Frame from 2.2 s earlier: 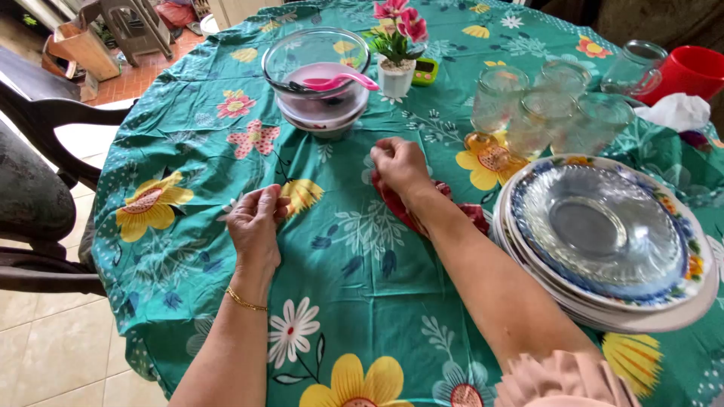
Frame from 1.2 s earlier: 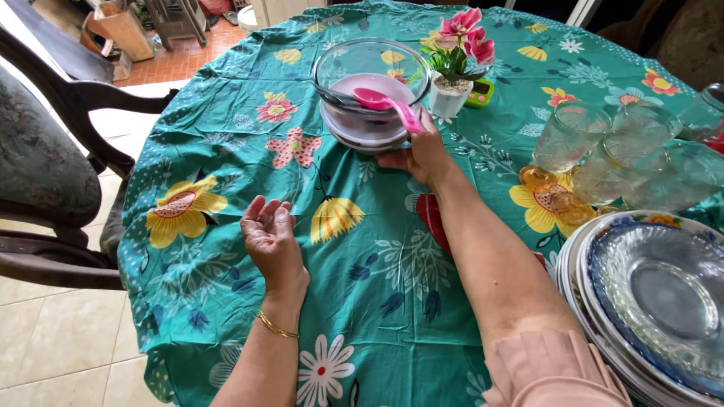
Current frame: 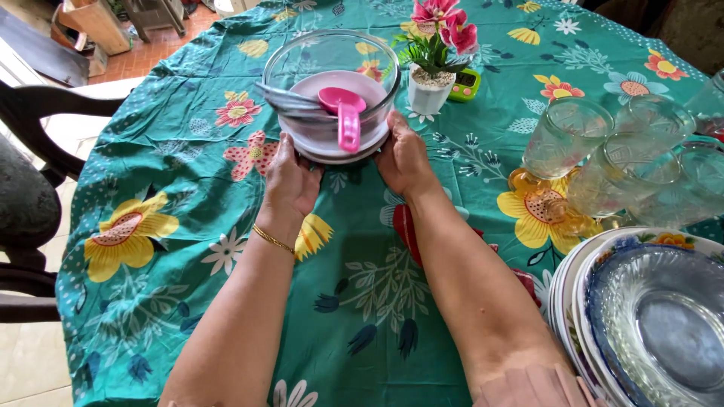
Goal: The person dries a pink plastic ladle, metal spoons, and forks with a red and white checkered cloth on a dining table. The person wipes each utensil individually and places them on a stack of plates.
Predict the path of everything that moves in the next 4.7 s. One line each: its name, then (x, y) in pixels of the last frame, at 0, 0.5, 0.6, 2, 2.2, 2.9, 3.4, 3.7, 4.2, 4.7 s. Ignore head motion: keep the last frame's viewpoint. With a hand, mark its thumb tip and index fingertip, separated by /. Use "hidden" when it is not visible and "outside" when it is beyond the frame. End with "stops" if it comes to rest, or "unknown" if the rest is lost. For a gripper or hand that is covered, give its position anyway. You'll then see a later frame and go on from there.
stack of glass and white bowls: (333, 98) (270, 126) (265, 135) (244, 217) stops
pink plastic ladle: (346, 114) (346, 114) (346, 114) (204, 258) (182, 253) (254, 230) (394, 291) (383, 319) (390, 308) (392, 337)
red and white checkered cloth: (458, 251) (458, 251) (458, 251) (458, 251) (458, 251) (458, 251) (458, 251) (458, 251) (458, 251) (471, 261)
bunch of metal spoons and forks: (294, 103) (294, 103) (294, 103) (89, 295) (86, 294) hidden outside outside outside outside
left hand: (284, 133)/(297, 123) (214, 172)/(229, 158) (208, 181)/(224, 167) outside/(85, 212) outside/(79, 220) outside/(24, 287) (206, 351)/(294, 321) (337, 278)/(360, 294) (330, 261)/(350, 276) (356, 287)/(355, 292)
right hand: (390, 111)/(377, 98) (342, 147)/(335, 126) (337, 156)/(330, 133) (117, 366)/(186, 224) (133, 341)/(154, 223) (105, 272)/(148, 252) (366, 304)/(372, 303) (350, 350)/(354, 345) (392, 306)/(380, 284) (396, 253)/(396, 228)

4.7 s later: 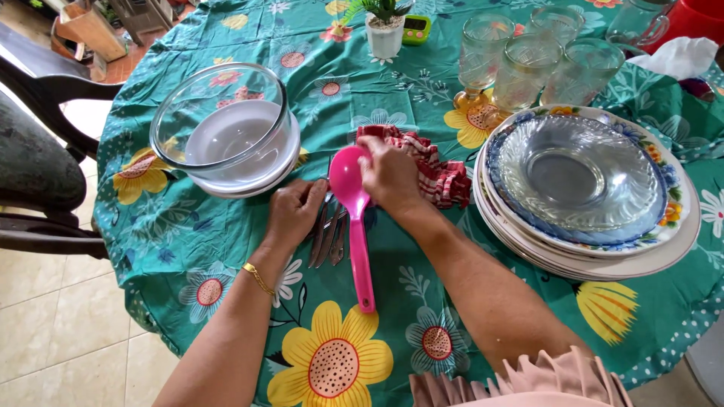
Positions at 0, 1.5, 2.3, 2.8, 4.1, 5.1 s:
pink plastic ladle: (356, 220) (361, 152) (367, 174) (349, 173) (368, 161) (370, 144)
red and white checkered cloth: (421, 164) (397, 114) (387, 159) (371, 134) (388, 133) (391, 133)
left hand: (324, 181)/(325, 190) (360, 164)/(371, 156) (360, 195)/(366, 208) (348, 192)/(353, 184) (360, 190)/(356, 195) (357, 181)/(357, 196)
right hand: (359, 162)/(357, 142) (396, 130)/(407, 89) (372, 119)/(382, 101) (357, 165)/(343, 150) (375, 134)/(356, 110) (394, 126)/(436, 85)

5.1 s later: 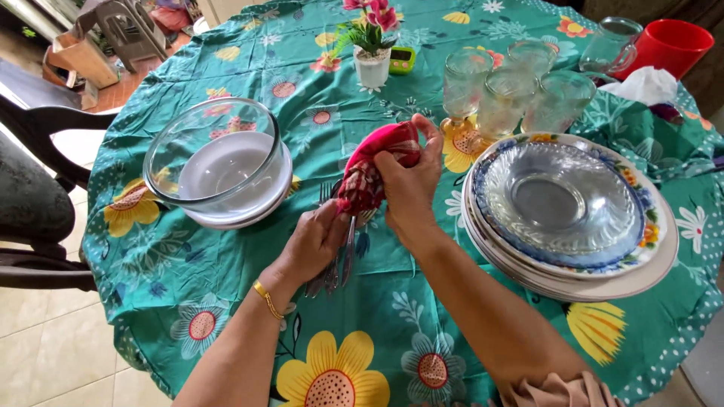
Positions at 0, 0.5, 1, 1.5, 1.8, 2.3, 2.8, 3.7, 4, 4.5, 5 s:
pink plastic ladle: (358, 175) (360, 166) (361, 178) (362, 177) (355, 170) (357, 167) (357, 163) (390, 144) (371, 136) (347, 147) (288, 185)
red and white checkered cloth: (376, 167) (364, 174) (358, 184) (386, 151) (379, 161) (356, 185) (343, 183) (370, 152) (333, 187) (352, 202) (348, 240)
left hand: (346, 212)/(346, 226) (349, 211)/(355, 231) (346, 213)/(341, 221) (350, 216)/(348, 220) (346, 211)/(352, 219) (348, 216)/(355, 234) (352, 209)/(357, 240) (345, 206)/(345, 230) (332, 210)/(334, 222) (302, 191)/(319, 168) (289, 183)/(311, 176)
right hand: (380, 158)/(418, 118) (364, 154)/(416, 117) (322, 189)/(308, 170) (371, 165)/(385, 98) (383, 152)/(414, 109) (365, 153)/(389, 137) (352, 162)/(367, 160) (379, 127)/(394, 136) (336, 174)/(351, 167) (341, 202)/(353, 157) (345, 250)/(330, 203)

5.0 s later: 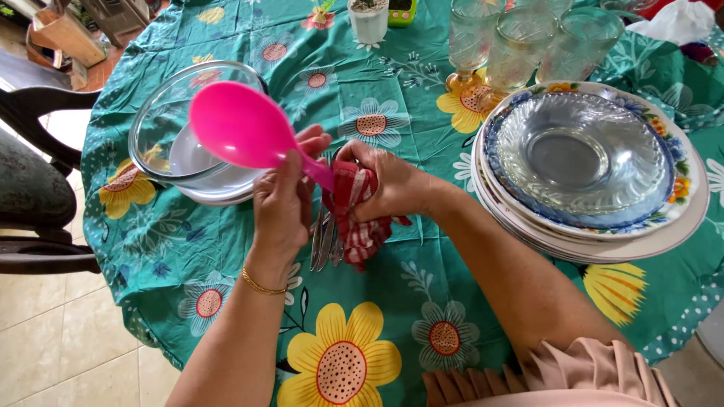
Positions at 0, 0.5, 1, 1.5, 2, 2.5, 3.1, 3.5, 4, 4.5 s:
pink plastic ladle: (288, 151) (299, 154) (240, 156) (334, 164) (353, 191) (364, 192) (345, 174) (334, 165) (392, 107) (375, 87)
red and white checkered cloth: (358, 210) (352, 210) (381, 138) (395, 95) (363, 148) (396, 144) (378, 115) (380, 114) (445, 76) (368, 129)
left hand: (289, 149)/(313, 140) (309, 156)/(332, 147) (250, 154)/(280, 158) (338, 166)/(353, 191) (369, 207)/(367, 213) (377, 205)/(380, 216) (358, 185)/(356, 195) (348, 180)/(343, 191) (353, 178)/(358, 203) (341, 176)/(348, 205)
right hand: (354, 221)/(335, 170) (335, 220)/(318, 163) (384, 152)/(378, 102) (427, 76)/(430, 27) (353, 160)/(331, 129) (394, 83)/(404, 88) (353, 112)/(393, 49) (375, 101)/(397, 71) (428, 53)/(480, 54) (356, 111)/(376, 110)

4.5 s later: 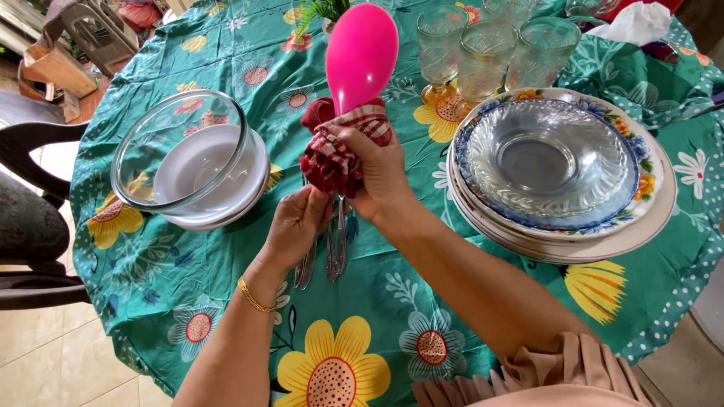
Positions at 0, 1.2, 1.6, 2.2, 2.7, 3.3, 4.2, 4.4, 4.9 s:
pink plastic ladle: (350, 104) (371, 115) (343, 80) (531, 117) (517, 136) (540, 134) (525, 138) stops
red and white checkered cloth: (342, 144) (366, 133) (344, 145) (612, 145) (628, 122) (688, 91) (328, 154) (333, 158) (336, 158)
metal spoon: hidden hidden hidden hidden hidden hidden hidden (308, 213) (308, 195)
left hand: (323, 190)/(332, 218) (315, 192)/(325, 189) (298, 185)/(321, 188) (324, 185)/(318, 195) (325, 187)/(320, 195) (328, 189)/(320, 196) (325, 208)/(310, 207) (319, 211)/(311, 210) (308, 196)/(305, 181)
right hand: (329, 128)/(349, 125) (352, 111)/(377, 111) (320, 138)/(356, 109) (588, 164)/(565, 112) (605, 134)/(622, 74) (672, 111)/outside (346, 181)/(327, 127) stops

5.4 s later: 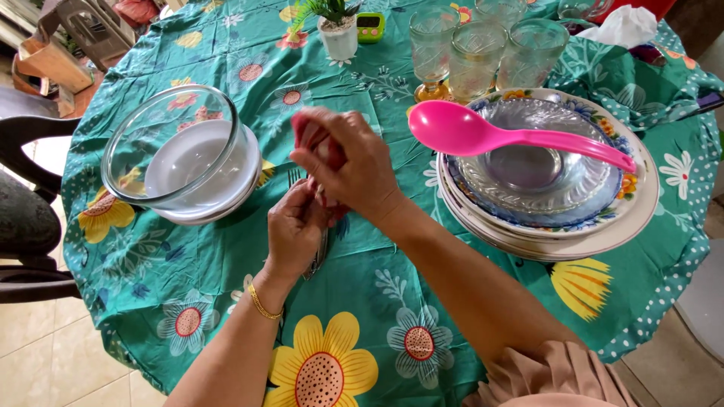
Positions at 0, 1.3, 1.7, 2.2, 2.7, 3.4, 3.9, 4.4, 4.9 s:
red and white checkered cloth: (319, 153) (340, 128) (331, 152) (321, 139) (316, 129) (310, 106) (341, 102) (308, 132) (302, 140)
metal spoon: (312, 183) (312, 172) (308, 171) (295, 156) (278, 161) (292, 112) (298, 134) (301, 163) (297, 167)
left hand: (327, 193)/(333, 196) (307, 183)/(324, 192) (308, 181)/(327, 198) (291, 169)/(310, 177) (280, 169)/(295, 187) (290, 121)/(302, 146) (299, 144)/(309, 166) (310, 178)/(322, 185) (293, 171)/(302, 188)
right hand: (294, 158)/(302, 112) (322, 130)/(347, 76) (312, 151)/(331, 108) (310, 129)/(325, 90) (303, 130)/(309, 66) (312, 86)/(323, 40) (343, 83)/(368, 44) (294, 134)/(300, 83) (303, 149)/(282, 94)

